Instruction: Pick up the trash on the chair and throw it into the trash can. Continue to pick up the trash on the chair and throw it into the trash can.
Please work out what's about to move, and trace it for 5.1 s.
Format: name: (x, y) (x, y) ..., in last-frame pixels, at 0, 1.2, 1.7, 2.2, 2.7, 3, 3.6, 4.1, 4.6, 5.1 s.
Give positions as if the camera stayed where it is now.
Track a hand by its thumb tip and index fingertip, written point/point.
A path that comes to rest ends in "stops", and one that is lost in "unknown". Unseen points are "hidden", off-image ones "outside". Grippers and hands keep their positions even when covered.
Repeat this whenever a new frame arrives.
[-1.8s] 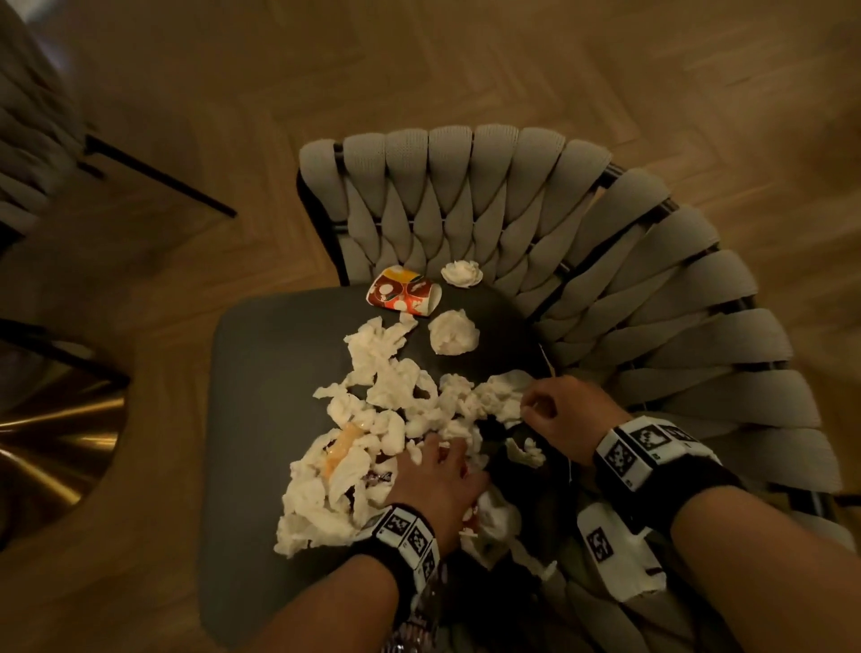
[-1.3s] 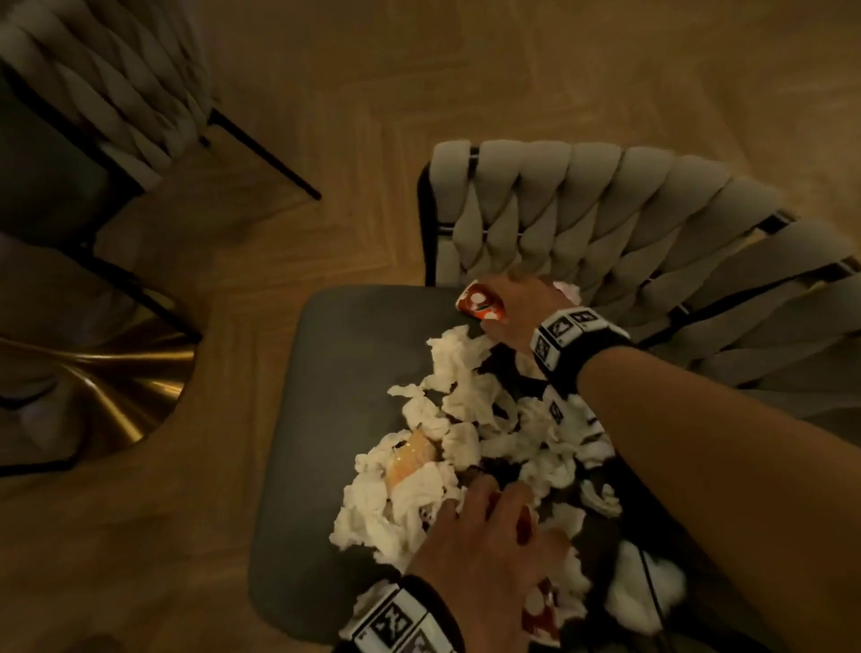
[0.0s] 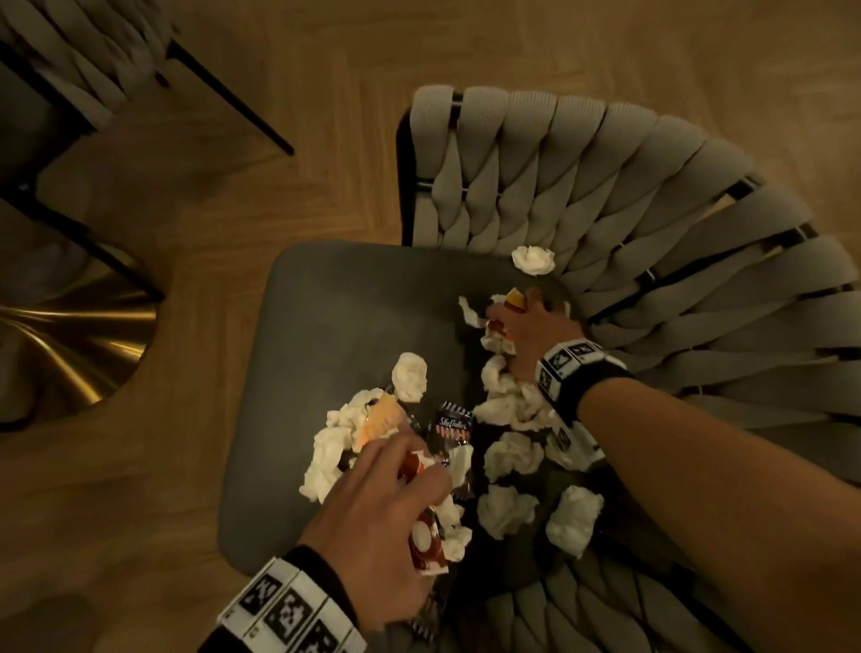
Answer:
red paper cup with tissue strips: (422, 518) hidden hidden outside outside outside outside hidden hidden hidden
red and orange paper cup with tissues: (506, 320) outside outside (169, 638) outside outside outside stops

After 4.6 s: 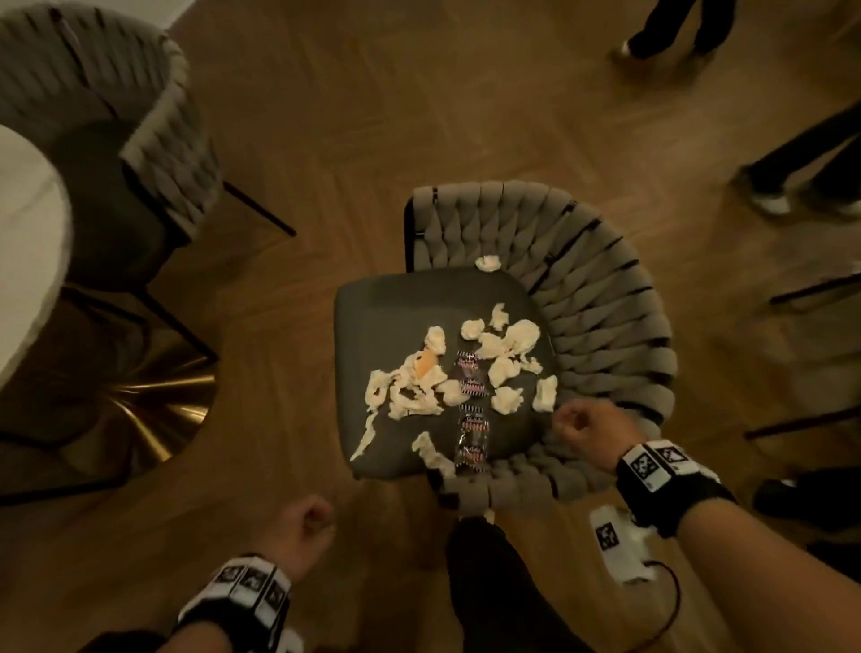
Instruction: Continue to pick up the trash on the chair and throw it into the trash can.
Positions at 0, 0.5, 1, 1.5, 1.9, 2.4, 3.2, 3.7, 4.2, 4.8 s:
orange wrapper with tissues: (422, 366) (425, 362) (430, 371) (434, 321) (434, 332) (386, 336) (376, 375) (136, 520) outside outside
dark snack wrapper with tissues: (470, 374) (470, 374) (468, 366) (510, 334) (486, 325) (482, 277) (494, 296) (311, 413) outside (252, 634)
left hand: (333, 536)/(335, 525) (462, 396)/(440, 352) (454, 397)/(446, 370) (453, 341)/(452, 322) (452, 361)/(449, 337) (412, 363)/(414, 334) (399, 406)/(398, 386) (198, 546)/(188, 517) outside outside
right hand: (555, 431)/(551, 430) (493, 378)/(501, 322) (469, 377)/(465, 351) (510, 341)/(513, 325) (498, 336)/(483, 311) (488, 277)/(479, 264) (499, 310)/(490, 298) (322, 438)/(305, 426) outside outside/(247, 648)

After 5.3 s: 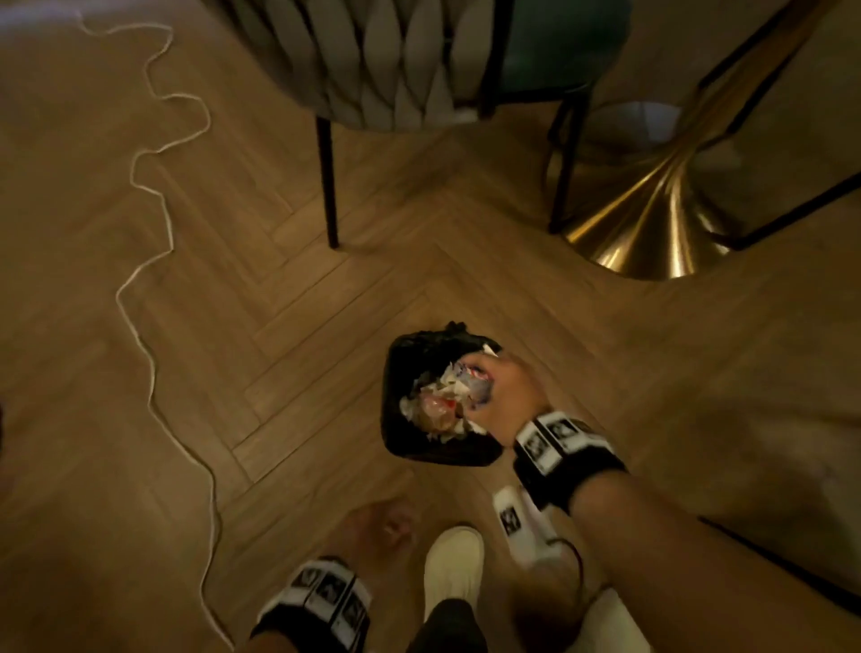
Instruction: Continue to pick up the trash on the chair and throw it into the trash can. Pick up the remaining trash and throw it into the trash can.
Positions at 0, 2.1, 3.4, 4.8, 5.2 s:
dark snack wrapper with tissues: (471, 385) hidden hidden hidden (443, 386)

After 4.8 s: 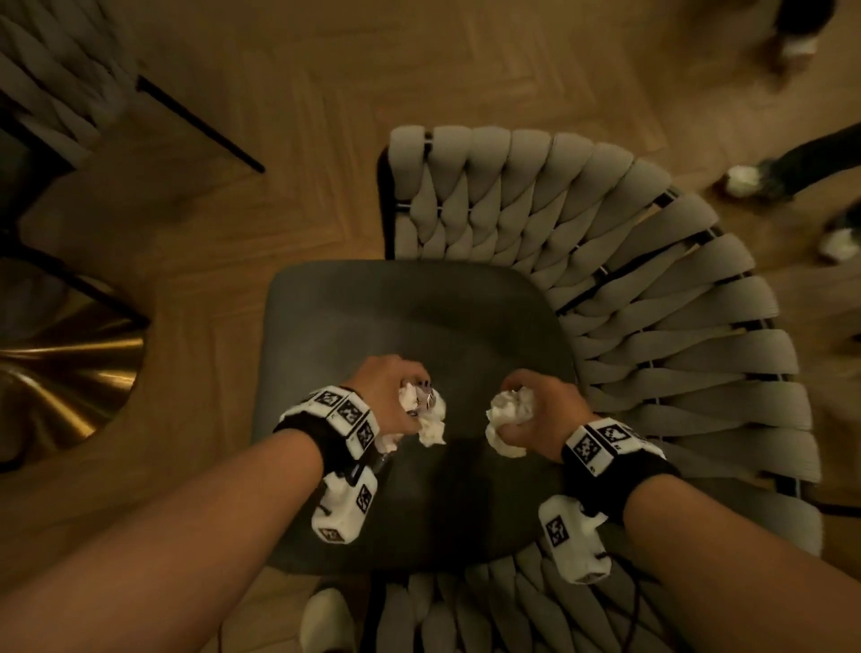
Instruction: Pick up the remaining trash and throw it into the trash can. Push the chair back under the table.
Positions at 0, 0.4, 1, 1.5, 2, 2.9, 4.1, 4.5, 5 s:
dark snack wrapper with tissues: (420, 407) (97, 595) outside outside outside stops
bunch of crumpled white tissues: (509, 420) (263, 533) outside outside outside outside stops
gray woven-back chair: (491, 397) (491, 397) (491, 397) (491, 397) (491, 397) (491, 397) (491, 397) (482, 394) (430, 416)
left hand: (422, 428)/(428, 390) (54, 638)/(28, 579) outside outside outside outside outside outside/(772, 524) (731, 601)/(683, 552)
right hand: (497, 430)/(499, 391) (228, 568)/(236, 508) outside outside outside outside outside (817, 450)/(762, 395) (763, 470)/(668, 399)

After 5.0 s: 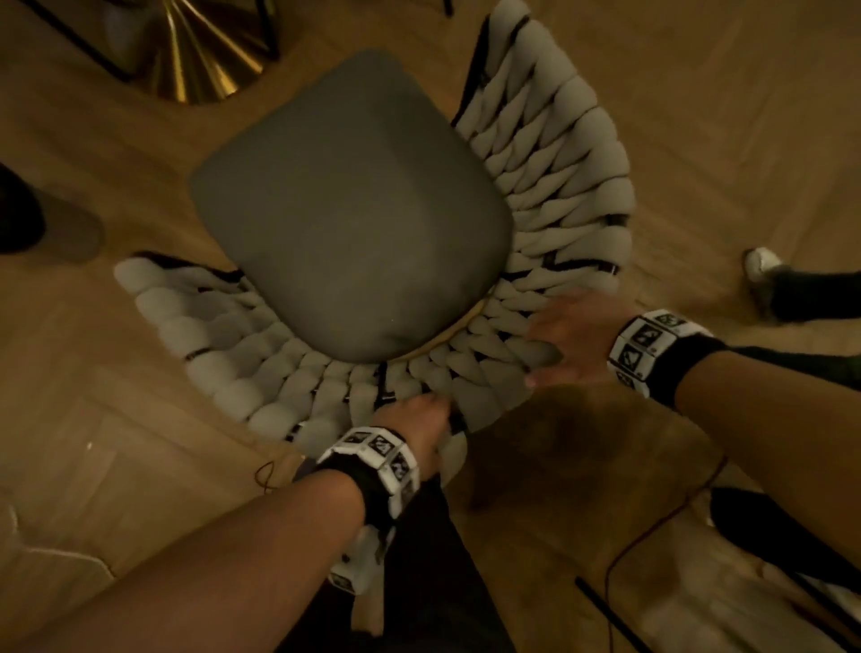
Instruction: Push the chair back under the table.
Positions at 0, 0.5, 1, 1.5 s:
gray woven-back chair: (390, 249) (265, 193) (194, 128) (124, 67)
left hand: (443, 454)/(447, 418) (184, 353)/(186, 329) (72, 243)/(64, 251) outside
right hand: (523, 383)/(530, 341) (270, 341)/(326, 309) (152, 234)/(228, 214) (39, 111)/(141, 112)

